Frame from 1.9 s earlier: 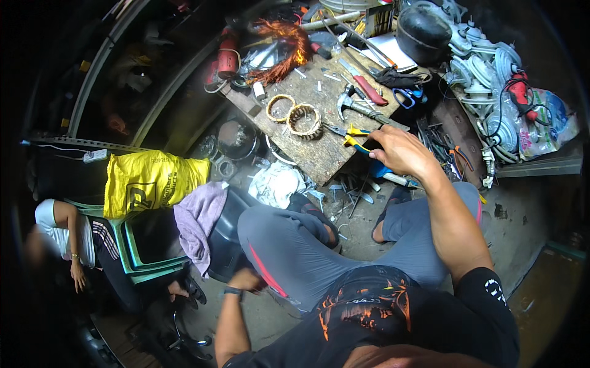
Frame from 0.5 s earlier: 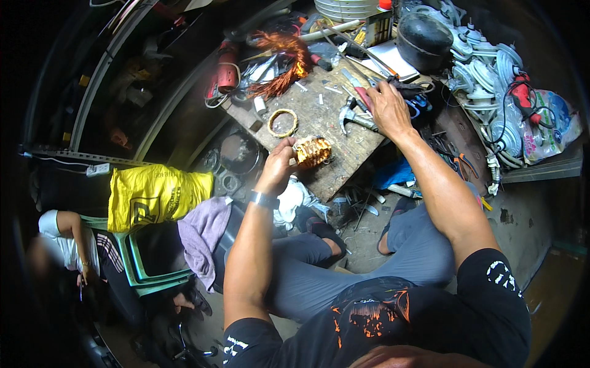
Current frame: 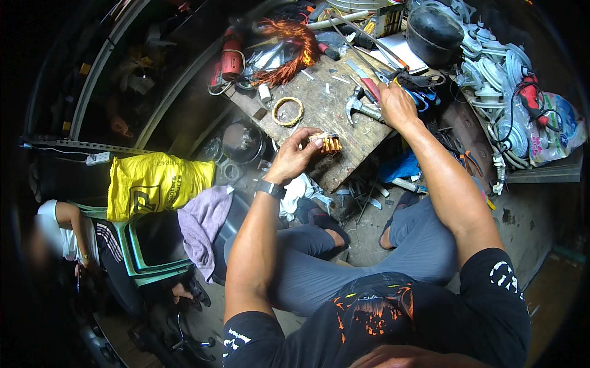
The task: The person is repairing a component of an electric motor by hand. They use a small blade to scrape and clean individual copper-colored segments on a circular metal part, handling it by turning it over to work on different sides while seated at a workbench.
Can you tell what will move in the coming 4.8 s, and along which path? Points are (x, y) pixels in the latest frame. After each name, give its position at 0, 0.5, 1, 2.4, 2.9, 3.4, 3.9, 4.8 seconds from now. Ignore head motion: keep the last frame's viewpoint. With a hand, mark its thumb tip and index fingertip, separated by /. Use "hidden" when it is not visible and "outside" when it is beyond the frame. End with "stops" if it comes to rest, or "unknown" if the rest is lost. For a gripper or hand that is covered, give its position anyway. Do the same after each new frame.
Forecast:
yellow and blue handled pliers: (385, 81) (396, 89) stops
copper motor winding ring with segments: (325, 144) (320, 142) (321, 136) (317, 135) (306, 125) (304, 129) (303, 127) (294, 128)
red-handled utility knife: (367, 82) (367, 82) (367, 82) (363, 82) (347, 97) (324, 134) (321, 131) (316, 131)
left hand: (320, 141)/(319, 136) (322, 134)/(303, 120) (318, 135)/(313, 145) (310, 132)/(318, 130) (307, 127)/(312, 120) (308, 127)/(313, 124) (314, 129)/(315, 126) (299, 126)/(304, 129)
right hand: (384, 97)/(382, 86) (333, 136)/(334, 129) (334, 133)/(339, 125) (383, 98)/(379, 79) (357, 108)/(360, 103) (330, 146)/(330, 132) (345, 148)/(331, 126) (335, 151)/(323, 130)

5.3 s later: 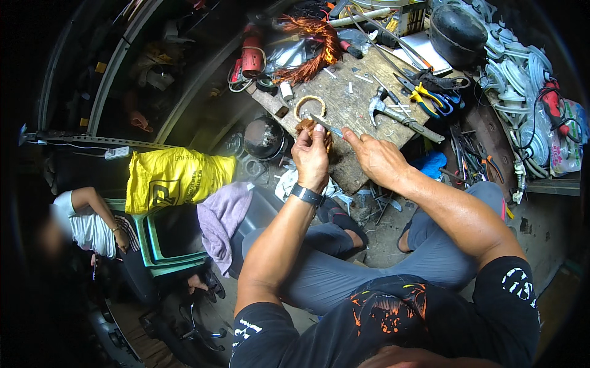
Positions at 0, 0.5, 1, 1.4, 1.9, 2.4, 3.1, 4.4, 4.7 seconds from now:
copper motor winding ring with segments: (313, 130) (334, 128) (338, 134) (339, 130) (339, 130) (315, 126) (310, 128) (303, 123) (305, 126)
red-handled utility knife: (339, 132) (357, 110) (378, 80) (350, 115) (349, 119) (344, 139) (340, 137) stops
left hand: (318, 125)/(323, 126) (338, 131)/(342, 128) (348, 146)/(347, 139) (348, 139)/(349, 132) (346, 135)/(346, 129) (319, 125)/(323, 121) (318, 127)/(318, 124) (309, 122)/(307, 119) (313, 125)/(313, 123)
right hand: (360, 149)/(345, 129) (351, 131)/(357, 117) (377, 97)/(377, 88) (352, 132)/(353, 118) (350, 137)/(359, 125) (347, 150)/(356, 142) (354, 150)/(356, 141) stops

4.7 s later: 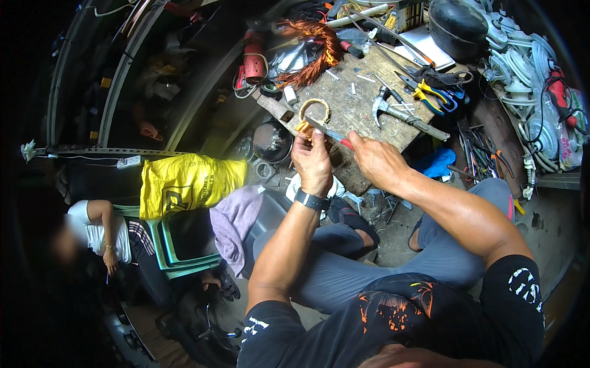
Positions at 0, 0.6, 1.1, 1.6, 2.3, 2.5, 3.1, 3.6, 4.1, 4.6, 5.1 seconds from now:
copper motor winding ring with segments: (309, 130) (316, 128) (318, 123) (312, 123) (319, 124) (319, 124) (314, 121) (312, 122) (317, 121) stops
red-handled utility knife: (343, 141) (343, 134) (337, 134) (330, 133) (341, 131) (343, 135) (346, 138) (345, 141) (345, 139) stops
left hand: (317, 129)/(317, 127) (316, 128)/(320, 127) (318, 125)/(321, 121) (309, 125)/(312, 118) (311, 125)/(317, 117) (311, 126)/(319, 119) (322, 125)/(324, 125) (319, 126)/(321, 124) (326, 128)/(329, 127) stops
right hand: (357, 151)/(357, 141) (353, 145)/(352, 131) (357, 158)/(341, 130) (350, 160)/(338, 132) (351, 149)/(342, 125) (353, 149)/(340, 124) (352, 152)/(351, 134) (351, 155)/(348, 136) (349, 151)/(348, 134) (351, 152)/(351, 138) (356, 150)/(352, 133)

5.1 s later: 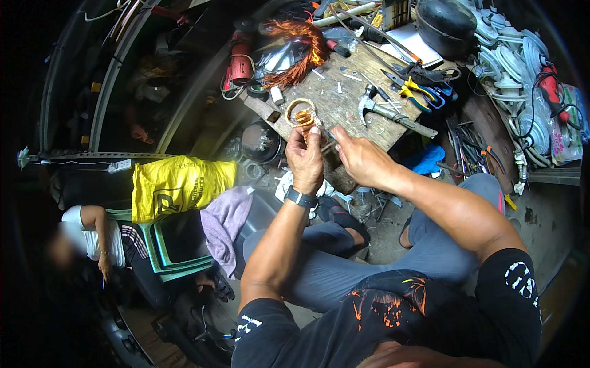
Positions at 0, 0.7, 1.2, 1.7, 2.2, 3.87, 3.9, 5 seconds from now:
copper motor winding ring with segments: (306, 121) (300, 120) (328, 130) (330, 128) (324, 134) (312, 128) (312, 127) (336, 130)
red-handled utility knife: (332, 136) (343, 144) (351, 150) stops
clear plastic tub: hidden (513, 229) (514, 236) (532, 230) (384, 35) (331, 54) stops
left hand: (315, 127)/(316, 127) (301, 126)/(298, 124) (324, 142)/(314, 133) (328, 145)/(322, 138) (336, 148)/(330, 141) (318, 125)/(320, 122) (318, 125)/(320, 122) (332, 128)/(335, 128)
right hand: (342, 150)/(337, 134) (344, 128)/(341, 113) (505, 203)/(512, 202) (518, 249)/(520, 243) (411, 61)/(394, 47) (342, 61)/(347, 41) (342, 62)/(346, 42) (349, 126)/(348, 127)

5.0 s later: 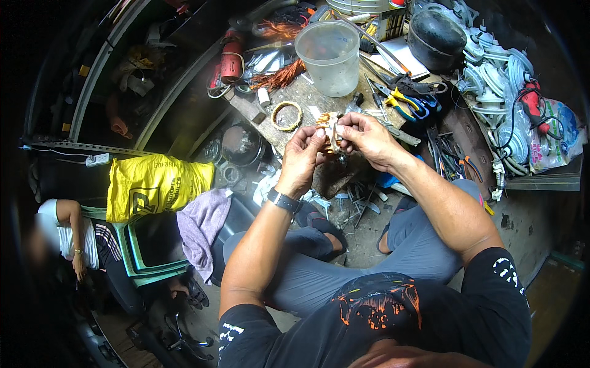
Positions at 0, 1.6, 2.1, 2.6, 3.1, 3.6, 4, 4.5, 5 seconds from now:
copper motor winding ring with segments: (329, 131) (303, 111) stops
small bunch of copper wire loops: hidden (308, 129) (312, 135) (314, 136) (308, 132) (323, 117) (327, 122) (320, 131) (318, 140)
left hand: (321, 130)/(322, 131) (289, 123)/(299, 121) (307, 128)/(305, 122) (310, 128)/(310, 127) (299, 123)/(298, 120) (296, 117)/(291, 111) (310, 19)/(306, 19) (311, 124)/(317, 119) (312, 129)/(316, 127)
right hand: (337, 129)/(336, 131) (321, 128)/(318, 128) (325, 138)/(321, 127) (325, 148)/(324, 134) (336, 127)/(337, 118) (329, 123)/(333, 119) (333, 124)/(332, 124) (335, 127)/(330, 122) (333, 139)/(330, 131)

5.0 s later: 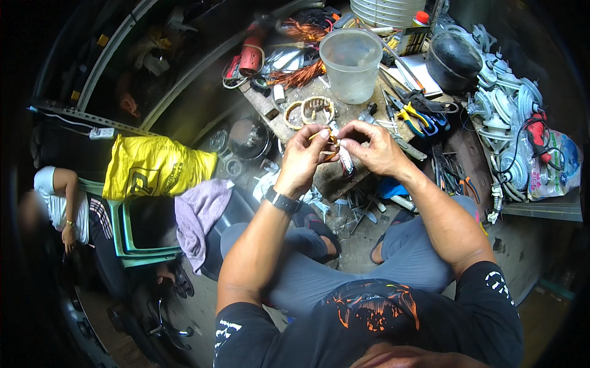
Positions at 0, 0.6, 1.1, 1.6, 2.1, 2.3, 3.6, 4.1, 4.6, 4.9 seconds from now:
clear plastic tub: (351, 64) (347, 76) (362, 232) (345, 223) (346, 228) (346, 223) stops
small bunch of copper wire loops: (329, 143) (261, 118) (281, 118) (288, 111) (275, 108) (268, 131) hidden hidden hidden (325, 173)
left hand: (326, 132)/(328, 129) (254, 107)/(255, 103) (270, 105)/(273, 100) (271, 101)/(275, 93) (272, 97)/(274, 97) (257, 122)/(261, 118) (144, 303)/(137, 285) (162, 302)/(151, 283) (112, 332)/(96, 304) (319, 162)/(327, 154)
right hand: (344, 144)/(342, 135) (374, 75)/(370, 56) (390, 246)/(388, 238) (369, 231)/(362, 224) (371, 236)/(352, 224) (370, 233)/(353, 221) unknown

